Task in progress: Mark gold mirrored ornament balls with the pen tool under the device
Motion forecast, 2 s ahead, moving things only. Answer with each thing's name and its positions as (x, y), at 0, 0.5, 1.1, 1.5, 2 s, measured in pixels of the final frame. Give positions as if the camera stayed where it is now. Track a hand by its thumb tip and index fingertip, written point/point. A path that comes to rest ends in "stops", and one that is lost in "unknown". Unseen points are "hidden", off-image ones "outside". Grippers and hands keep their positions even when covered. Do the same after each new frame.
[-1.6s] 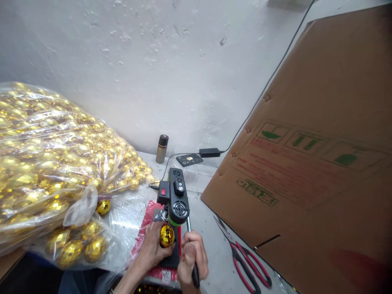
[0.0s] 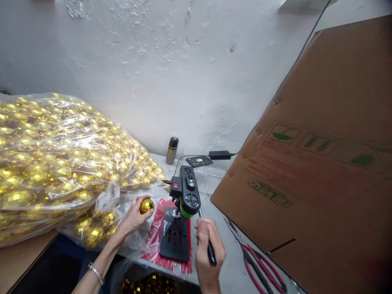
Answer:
gold mirrored ornament ball: (146, 207) (175, 230) (176, 232) (179, 232) (165, 245)
left hand: (150, 209)/(149, 199) (178, 235)/(174, 221) (176, 242)/(176, 223) (180, 240)/(177, 222) (168, 250)/(164, 237)
right hand: (202, 225)/(194, 234) (205, 220)/(196, 231) (206, 220)/(196, 233) (205, 221)/(196, 234) (199, 223)/(199, 226)

